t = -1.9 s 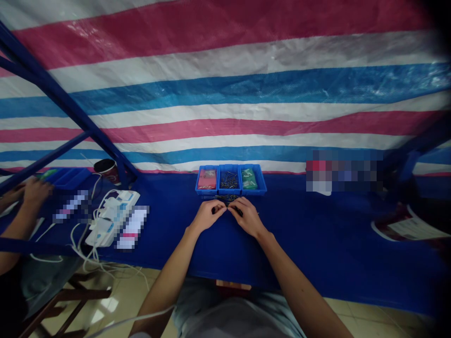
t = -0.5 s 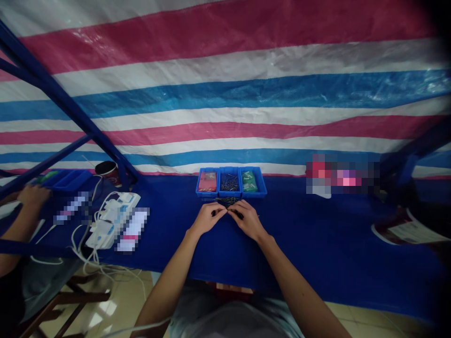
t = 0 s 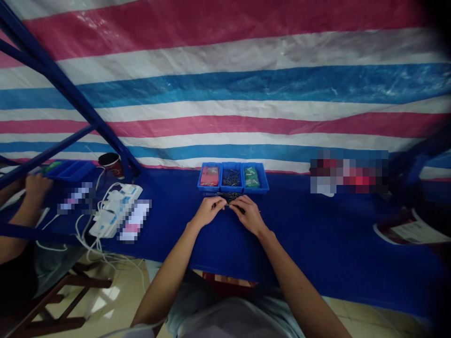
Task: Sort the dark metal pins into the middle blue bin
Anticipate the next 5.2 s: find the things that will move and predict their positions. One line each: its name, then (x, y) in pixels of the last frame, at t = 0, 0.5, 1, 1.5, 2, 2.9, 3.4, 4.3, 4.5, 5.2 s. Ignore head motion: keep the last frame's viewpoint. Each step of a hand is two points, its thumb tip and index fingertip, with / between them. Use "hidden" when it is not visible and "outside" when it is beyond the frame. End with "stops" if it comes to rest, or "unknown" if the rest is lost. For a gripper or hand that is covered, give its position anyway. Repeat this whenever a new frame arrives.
bunch of dark metal pins: (232, 206) (233, 205) (232, 206) (232, 206) (234, 204) (235, 204) (235, 205) (245, 176) (233, 180) hidden
left hand: (226, 202)/(227, 207) (228, 205)/(228, 207) (228, 205)/(228, 208) (228, 205)/(227, 206) (228, 204)/(228, 206) (228, 204)/(227, 206) (227, 204)/(227, 207) (220, 196)/(220, 197) (220, 196)/(220, 197) (221, 203)/(221, 204)
right hand: (231, 205)/(228, 206) (232, 205)/(228, 204) (231, 205)/(230, 208) (232, 205)/(230, 207) (234, 203)/(233, 206) (234, 201)/(238, 211) (235, 202)/(235, 208) (247, 177)/(244, 174) (241, 184)/(237, 180) (239, 198)/(236, 198)

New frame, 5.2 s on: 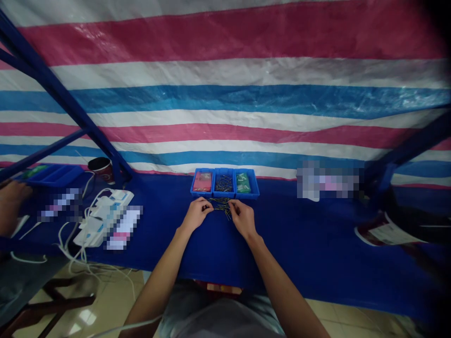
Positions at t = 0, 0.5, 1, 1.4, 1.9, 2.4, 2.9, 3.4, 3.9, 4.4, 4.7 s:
right hand: (231, 203)/(228, 203) (222, 210)/(219, 208) (224, 208)/(221, 208) (222, 210)/(220, 211) (223, 209)/(220, 211) (224, 208)/(225, 215) (224, 209)/(220, 209) stops

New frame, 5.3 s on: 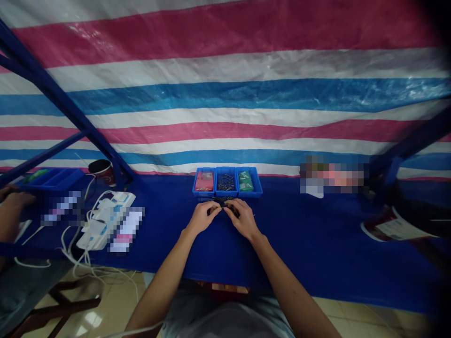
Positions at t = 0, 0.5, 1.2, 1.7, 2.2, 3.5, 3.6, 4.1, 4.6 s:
right hand: (226, 209)/(224, 206) (226, 208)/(224, 210) (225, 209)/(223, 207) (226, 208)/(224, 210) (226, 208)/(225, 206) (228, 207)/(225, 210) (228, 206)/(226, 210) (227, 206)/(229, 214) (227, 207)/(226, 209)

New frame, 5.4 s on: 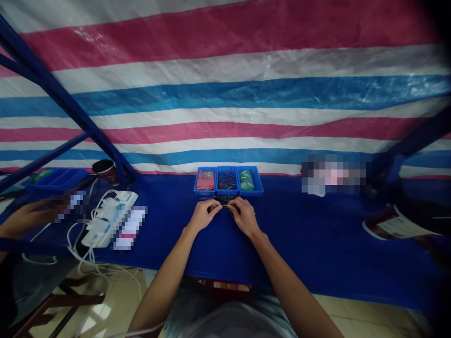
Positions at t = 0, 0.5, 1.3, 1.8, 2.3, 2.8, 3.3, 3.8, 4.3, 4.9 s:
bunch of dark metal pins: (228, 207) (228, 205) (232, 191) hidden hidden hidden hidden hidden hidden hidden
left hand: (222, 206)/(221, 209) (221, 206)/(221, 207) (166, 181)/(165, 179) (206, 195)/(207, 195) (221, 207)/(224, 206) (225, 208)/(226, 208) (224, 210)/(226, 213) stops
right hand: (229, 204)/(228, 208) (231, 203)/(229, 206) (238, 194)/(234, 194) (232, 206)/(230, 209) (229, 207)/(228, 209) (230, 206)/(228, 208) (227, 208)/(222, 209) (228, 208)/(224, 210) (227, 207)/(225, 211) (227, 207)/(226, 207)

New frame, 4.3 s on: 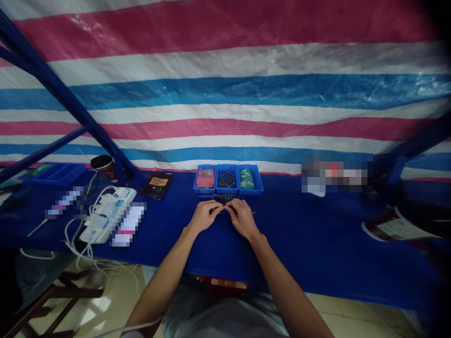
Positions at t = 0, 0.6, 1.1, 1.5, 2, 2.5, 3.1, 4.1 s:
right hand: (226, 206)/(225, 209) (227, 205)/(225, 205) (227, 205)/(225, 208) (226, 205)/(226, 209) (226, 205)/(226, 210) (226, 206)/(224, 207) (226, 205)/(226, 210) (230, 201)/(234, 214)

